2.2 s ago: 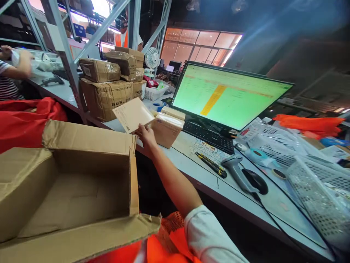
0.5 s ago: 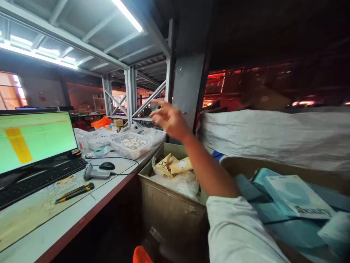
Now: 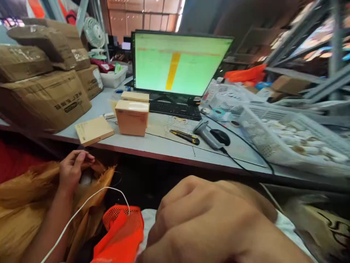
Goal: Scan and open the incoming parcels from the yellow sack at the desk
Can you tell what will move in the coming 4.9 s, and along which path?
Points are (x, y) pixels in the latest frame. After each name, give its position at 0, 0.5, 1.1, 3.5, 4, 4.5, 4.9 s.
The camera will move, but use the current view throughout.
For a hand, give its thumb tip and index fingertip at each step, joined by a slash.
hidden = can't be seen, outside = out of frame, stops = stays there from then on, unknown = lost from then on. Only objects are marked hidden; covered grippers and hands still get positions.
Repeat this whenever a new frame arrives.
flat beige product box: (94, 131) (103, 126) (95, 129) stops
peach product box: (132, 118) (132, 118) (140, 122) hidden hidden hidden hidden
peach product box: (135, 97) (135, 97) (135, 97) (135, 97) (135, 97) (139, 106) (150, 115)
left hand: (87, 151)/(88, 154) (110, 127)/(102, 117) (136, 132)/(127, 117) unknown

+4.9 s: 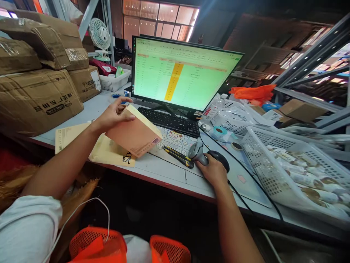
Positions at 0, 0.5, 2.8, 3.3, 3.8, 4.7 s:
peach product box: (135, 132) (136, 146) hidden hidden hidden hidden
yellow beauty pouch: (112, 153) (112, 153) (112, 153) (108, 157) (115, 147) (125, 145)
gray barcode scanner: (198, 154) (198, 153) (205, 163) stops
black computer mouse: (220, 159) (220, 159) (225, 161) hidden hidden (227, 155)
left hand: (136, 117)/(132, 102) (140, 117)/(140, 116) unknown
right hand: (197, 160)/(202, 154) (196, 160)/(203, 154) (220, 150)/(222, 147) unknown

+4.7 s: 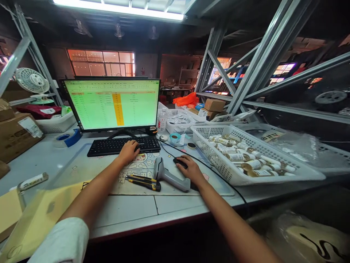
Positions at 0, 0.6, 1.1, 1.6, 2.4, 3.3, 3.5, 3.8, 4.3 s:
flat beige product box: (9, 212) (9, 212) (9, 212) outside (106, 206) (108, 211) (104, 209) (105, 214) (103, 211)
yellow beauty pouch: (41, 216) (41, 216) (53, 216) stops
gray barcode scanner: (168, 176) (168, 176) (168, 176) (168, 176) (168, 176) (152, 179) (112, 241) (118, 209) (103, 216)
black computer mouse: (180, 162) (178, 164) (174, 167) (168, 168) (175, 167) (132, 190) stops
left hand: (140, 149)/(140, 146) (154, 151)/(152, 145) (51, 202)/(50, 187) outside (79, 222)/(89, 206) (85, 242)/(79, 214) (82, 242)/(80, 216) (83, 240)/(84, 214) (85, 233)/(92, 203)
right hand: (177, 163)/(175, 159) (177, 165)/(176, 160) (176, 165)/(176, 157) (176, 166)/(177, 160) (175, 165)/(175, 160) (145, 193)/(155, 189) outside/(121, 243) (111, 232)/(127, 220) (98, 230)/(122, 217)

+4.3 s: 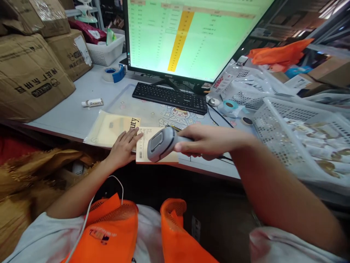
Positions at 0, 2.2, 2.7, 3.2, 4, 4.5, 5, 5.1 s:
small white-capped bottle: (93, 103) (104, 100) (116, 108) (133, 120) (150, 115) (150, 108) stops
gray barcode scanner: (167, 143) (205, 127) hidden hidden (187, 116) (189, 107) (187, 110) (187, 111)
left hand: (135, 150)/(143, 134) (105, 104)/(103, 100) unknown
right hand: (174, 149)/(183, 150) (199, 131)/(206, 131) unknown

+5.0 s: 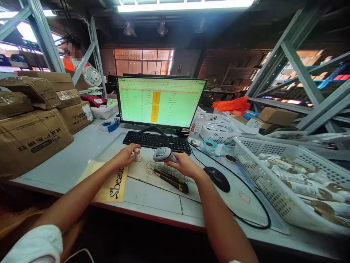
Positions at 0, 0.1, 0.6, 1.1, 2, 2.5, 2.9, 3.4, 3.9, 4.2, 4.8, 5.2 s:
gray barcode scanner: (166, 156) (166, 157) (168, 159) (173, 167) stops
black computer mouse: (217, 178) (217, 178) (217, 178) (211, 171) (209, 174) (209, 174) (206, 173) (205, 172) stops
left hand: (136, 154)/(140, 147) (134, 160)/(136, 143) (107, 199)/(113, 182) unknown
right hand: (165, 163)/(165, 161) (164, 164)/(165, 162) (168, 165)/(172, 162) (207, 168)/(210, 160) (208, 176)/(209, 170) stops

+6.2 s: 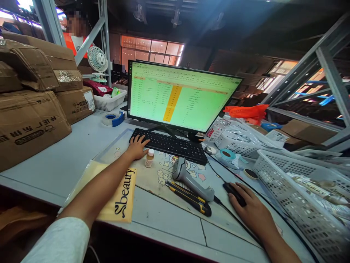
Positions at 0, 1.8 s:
right hand: (229, 192)/(230, 182) (317, 171)/(295, 179)

